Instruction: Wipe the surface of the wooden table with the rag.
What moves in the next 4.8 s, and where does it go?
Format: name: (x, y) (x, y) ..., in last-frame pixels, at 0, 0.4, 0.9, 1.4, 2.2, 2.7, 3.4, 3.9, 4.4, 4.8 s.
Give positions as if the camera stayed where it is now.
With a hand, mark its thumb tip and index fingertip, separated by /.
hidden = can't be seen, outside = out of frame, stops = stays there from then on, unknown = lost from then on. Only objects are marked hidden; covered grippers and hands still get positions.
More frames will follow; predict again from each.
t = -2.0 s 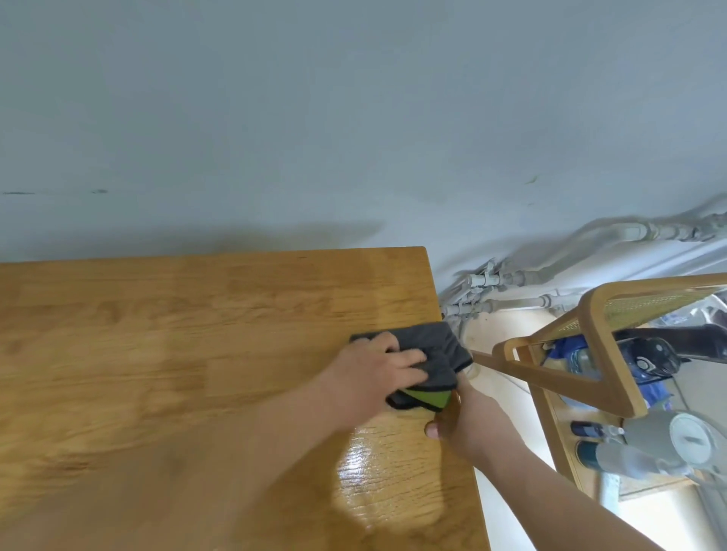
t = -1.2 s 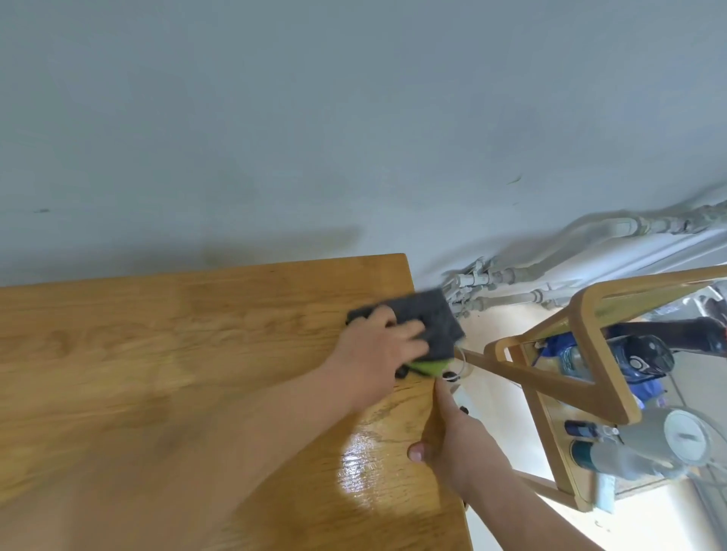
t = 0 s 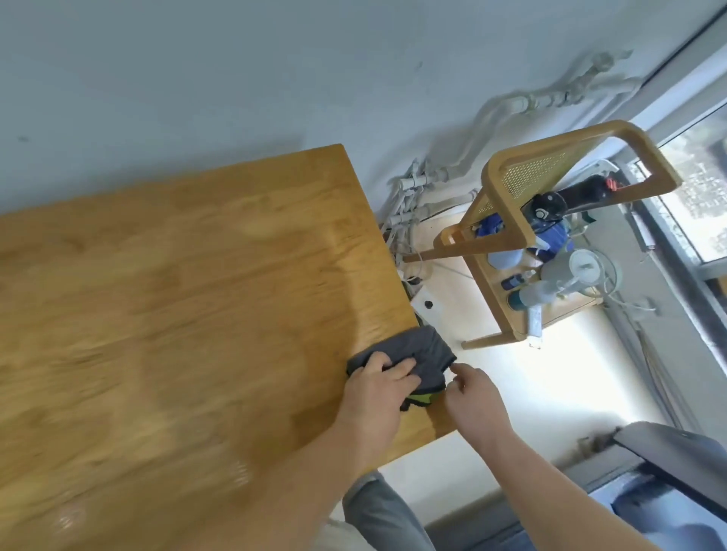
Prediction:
dark gray and green rag: (409, 361) (434, 436) (357, 384) (327, 306) (415, 397) (304, 411) (333, 333) (315, 230) (327, 180) (311, 150)
left hand: (389, 398)/(417, 373) (430, 426)/(444, 407) (379, 420)/(382, 386) (364, 350)/(366, 313) (412, 456)/(436, 431) (345, 408)/(335, 389) (358, 372)/(364, 329) (340, 264)/(349, 236) (339, 214)/(354, 195) (329, 177)/(338, 162)
right hand: (458, 386)/(447, 380) (488, 385)/(474, 389) (429, 365)/(429, 348) (411, 334)/(406, 317) (471, 407)/(465, 408) (427, 370)/(431, 367) (416, 311)/(408, 299) (386, 255)/(386, 241) (360, 234)/(375, 227) (360, 234)/(373, 222)

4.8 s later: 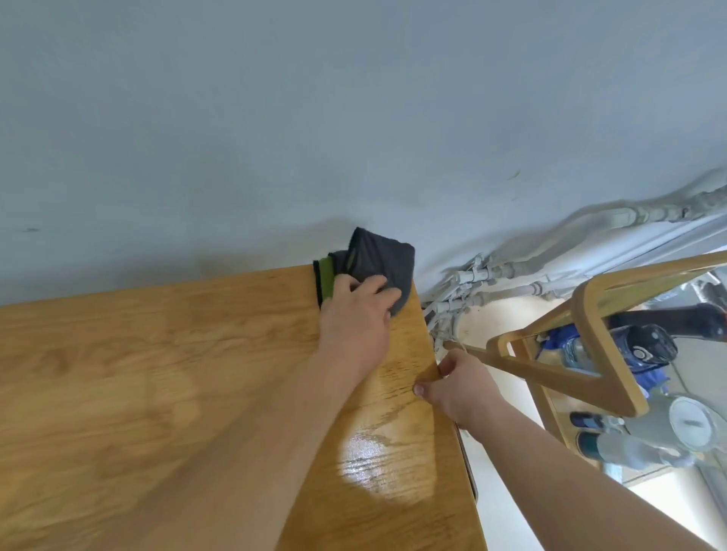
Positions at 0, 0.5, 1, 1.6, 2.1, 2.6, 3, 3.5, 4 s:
dark gray and green rag: (368, 270) (372, 350) outside outside (295, 440) (297, 337) (178, 337) (217, 413) outside
left hand: (386, 308)/(399, 288) (385, 397)/(402, 372) outside outside (291, 504)/(317, 484) (286, 377)/(317, 368) (190, 387)/(213, 359) (214, 484)/(248, 457) outside
right hand: (417, 389)/(436, 374) (465, 404)/(454, 423) outside outside (344, 457)/(352, 400) (312, 376)/(325, 339) (253, 380)/(258, 340) (263, 463)/(259, 425) outside

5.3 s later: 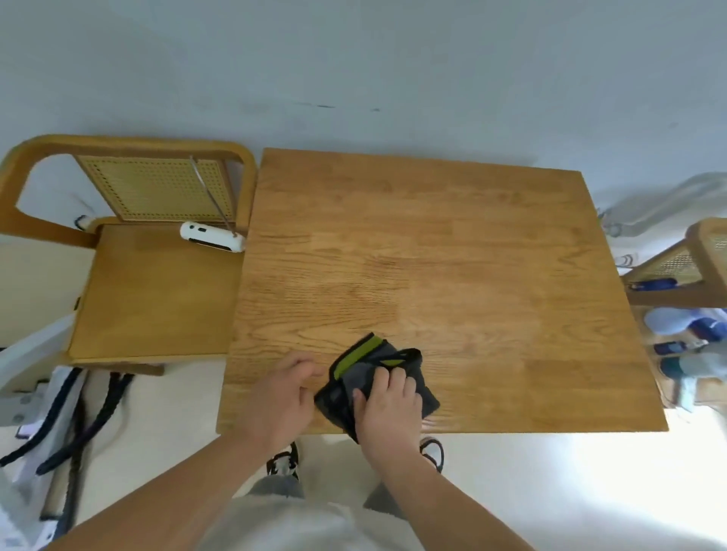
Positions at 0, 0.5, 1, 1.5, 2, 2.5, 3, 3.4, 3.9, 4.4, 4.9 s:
dark gray and green rag: (373, 382) (320, 376) (328, 328) (366, 319) (459, 298) (287, 289) (491, 297) (481, 254) (313, 242) (279, 195) (282, 154)
left hand: (302, 387)/(327, 373) (226, 367)/(238, 344) (210, 353)/(223, 330) (288, 315)/(299, 290) (315, 298)/(324, 280) (230, 274)/(241, 260) (377, 280)/(389, 266) (333, 258)/(341, 246) (233, 236)/(244, 227) (215, 207)/(225, 196) (225, 189)/(234, 177)
right hand: (356, 403)/(376, 390) (303, 393)/(321, 382) (322, 330)/(341, 323) (350, 341)/(368, 324) (433, 289)/(458, 297) (262, 312)/(283, 299) (470, 298)/(494, 300) (457, 243)/(479, 251) (295, 255)/(314, 245) (260, 210)/(277, 202) (269, 162)/(284, 155)

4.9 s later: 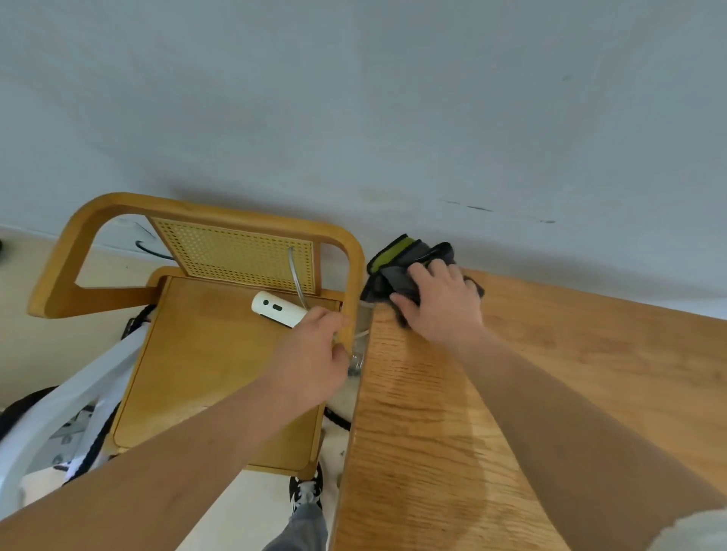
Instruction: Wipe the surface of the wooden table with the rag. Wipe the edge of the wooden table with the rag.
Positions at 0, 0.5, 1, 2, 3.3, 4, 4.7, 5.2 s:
dark gray and green rag: (415, 277) (503, 326) (611, 381) (662, 440) outside outside outside outside
left hand: (340, 341)/(352, 318) (433, 348)/(449, 326) (586, 381)/(589, 356) (569, 478)/(573, 449) outside outside outside outside
right hand: (396, 291)/(413, 275) (487, 347)/(497, 324) (613, 416)/(607, 387) (632, 443)/(652, 445) outside outside outside outside

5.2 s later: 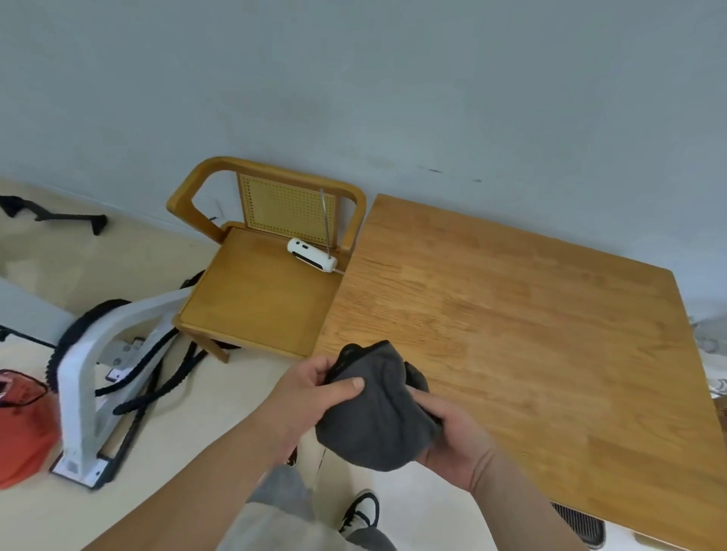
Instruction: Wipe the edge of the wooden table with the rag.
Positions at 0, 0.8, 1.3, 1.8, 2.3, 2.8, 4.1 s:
dark gray and green rag: (377, 407) outside outside (165, 322) (316, 312) (314, 312) (361, 224)
left hand: (363, 384)/(362, 373) outside outside (173, 297)/(180, 303) (319, 316)/(320, 322) (321, 318)/(324, 321) (369, 231)/(365, 231)
right hand: (396, 388)/(379, 385) (21, 335)/(5, 344) outside (226, 292)/(233, 300) (340, 331)/(349, 307) (344, 313)/(354, 289) (384, 249)/(404, 203)

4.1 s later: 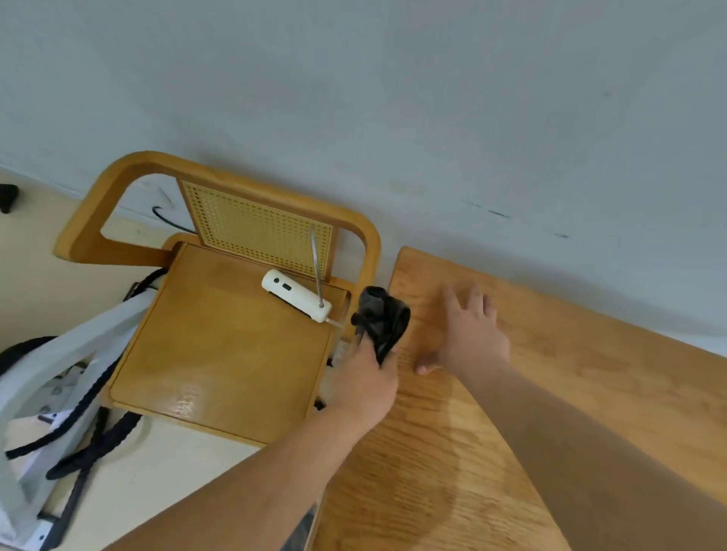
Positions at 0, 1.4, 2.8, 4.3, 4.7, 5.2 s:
dark gray and green rag: (381, 322) (465, 255) (724, 355) outside outside outside
left hand: (395, 346)/(385, 328) (455, 261)/(442, 258) (726, 363)/(704, 353) outside outside outside
right hand: (417, 370)/(450, 281) (456, 346)/(468, 296) (726, 437)/outside outside outside outside

